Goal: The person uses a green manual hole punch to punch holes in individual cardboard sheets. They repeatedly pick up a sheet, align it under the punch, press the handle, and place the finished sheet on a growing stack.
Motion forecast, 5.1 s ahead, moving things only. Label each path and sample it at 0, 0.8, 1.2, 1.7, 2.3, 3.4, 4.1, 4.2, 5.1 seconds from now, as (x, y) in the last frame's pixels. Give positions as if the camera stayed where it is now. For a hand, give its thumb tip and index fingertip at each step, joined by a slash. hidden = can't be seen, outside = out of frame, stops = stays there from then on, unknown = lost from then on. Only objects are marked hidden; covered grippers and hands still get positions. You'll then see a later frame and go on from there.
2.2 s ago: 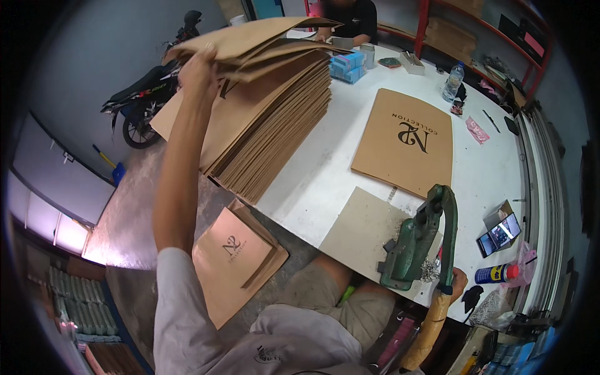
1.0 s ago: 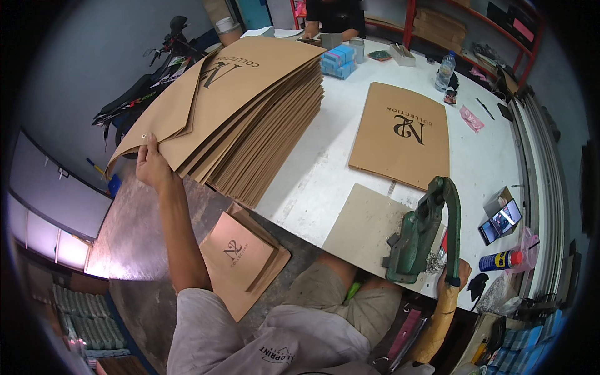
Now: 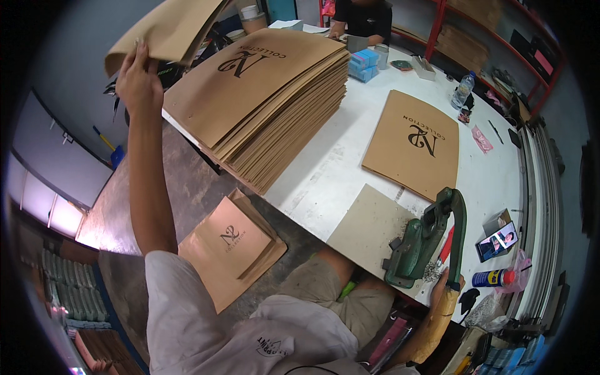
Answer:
brown paper bag with logo: (169, 28) (240, 72) (251, 70) stops
left hand: (142, 46)/(141, 44) (186, 111)/(183, 119) (243, 142)/(187, 129) (239, 135)/(197, 120) (270, 147)/(261, 127) (253, 106)/(246, 78) (220, 135)/(192, 120) (250, 147)/(205, 125) (331, 87)/(331, 55)

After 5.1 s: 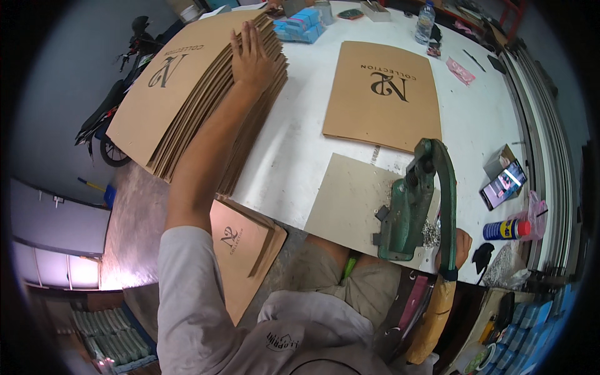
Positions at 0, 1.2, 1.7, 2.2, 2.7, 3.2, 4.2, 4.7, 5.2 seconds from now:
red utility knife: (448, 199) (448, 199) (448, 199) (448, 199) (455, 197) (463, 198) stops
left hand: (269, 60)/(256, 28) (284, 90)/(292, 66) (281, 99)/(283, 69) (316, 190)/(305, 168) (317, 186)/(306, 167) (312, 186)/(302, 168) stops
right hand: (449, 232)/(452, 231) (458, 228)/(460, 231) (454, 231)/(456, 230) (451, 232)/(456, 233) (456, 185)/(464, 183) (435, 260)/(445, 250) (430, 254)/(444, 243) (417, 276)/(434, 263) (419, 268)/(433, 259)

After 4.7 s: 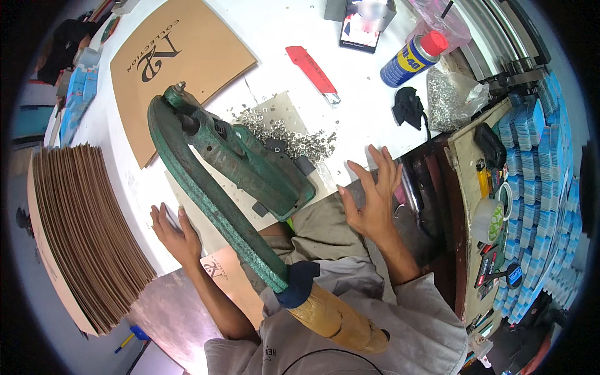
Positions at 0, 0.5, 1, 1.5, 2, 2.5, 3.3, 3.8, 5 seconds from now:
brown paper bag with logo: (169, 66) (169, 66) (169, 66) (169, 66) (169, 66) (169, 66) (175, 73) (178, 83) (189, 105)
left hand: (178, 212)/(162, 204) (178, 210)/(162, 203) (182, 211)/(164, 204) (184, 210)/(164, 204) (182, 209)/(164, 203) (182, 210)/(164, 204) (203, 103)/(193, 81) (204, 104)/(210, 92) (245, 137)/(240, 124)
right hand: (344, 190)/(349, 164) (340, 180)/(345, 159) (314, 159)/(312, 139) (312, 138)/(306, 131) (324, 150)/(319, 134) (301, 140)/(299, 131) (278, 125)/(271, 119) (282, 106)/(281, 104) (265, 334)/(177, 201)

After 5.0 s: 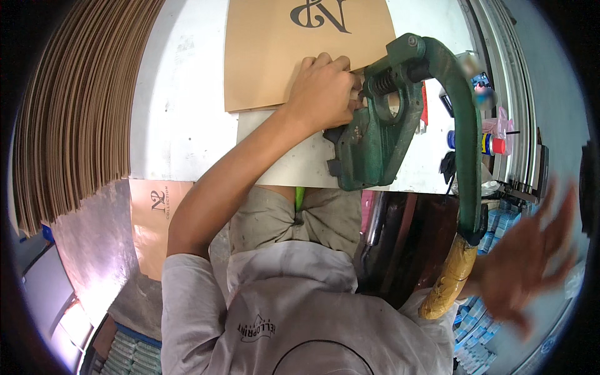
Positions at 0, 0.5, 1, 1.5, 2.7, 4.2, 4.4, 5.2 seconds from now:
brown paper bag with logo: (305, 33) (298, 23) (300, 25) (305, 23) (318, 17) (331, 19) outside (298, 12)
left hand: (350, 101)/(352, 88) (334, 83)/(345, 70) (272, 82)/(294, 62) (269, 79)/(302, 59) (300, 70)/(317, 60) (318, 81)/(325, 72) (299, 40)/(308, 32) (318, 76)/(303, 75)
right hand: (508, 237)/(531, 166) (463, 145)/(463, 129) (409, 127)/(411, 123) (410, 134)/(411, 131) (377, 101)/(379, 88) (447, 270)/(439, 205) (436, 148)/(432, 128) (378, 114)/(379, 102)

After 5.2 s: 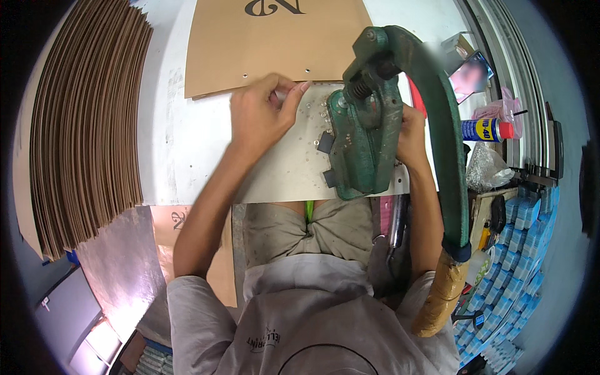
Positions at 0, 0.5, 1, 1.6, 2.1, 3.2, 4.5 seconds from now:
brown paper bag with logo: (274, 28) (282, 33) (288, 49) (281, 43) (284, 43) (324, 43) hidden
left hand: (304, 89)/(290, 90) (289, 84)/(315, 68) (343, 111)/(337, 94) (323, 97)/(334, 80) (283, 105)/(286, 85) (341, 111)/(337, 93) unknown
right hand: (376, 116)/(375, 104) (377, 88)/(366, 89) (400, 109)/(400, 110) (477, 189)/(464, 119) (397, 119)/(398, 110) (381, 105)/(375, 105) (391, 121)/(394, 114)

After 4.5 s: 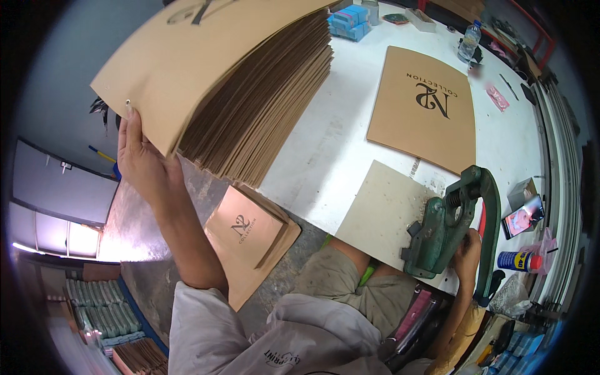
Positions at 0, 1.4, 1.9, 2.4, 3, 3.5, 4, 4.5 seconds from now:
brown paper bag with logo: (192, 47) (255, 83) stops
brown paper bag with logo: (424, 108) (426, 111) (418, 145) (412, 149) (418, 140) (423, 144) (441, 154) (444, 162)
green manual hole punch: (450, 225) (450, 225) (450, 225) (446, 213) (451, 228) (451, 228) (451, 228) (445, 219)
left hand: (131, 112)/(138, 102) (423, 154)/(429, 146) (424, 202)/(435, 196) (429, 217)/(437, 201) (403, 194)/(413, 182) (393, 183)/(415, 175) (428, 206)/(434, 195) (432, 212)/(435, 201)
right hand: (459, 237)/(462, 233) (459, 219)/(459, 213) (465, 206)/(456, 209) (441, 293)/(454, 257) (467, 234)/(470, 231) (441, 222)/(447, 209) (459, 212)/(454, 207) (440, 297)/(458, 262)

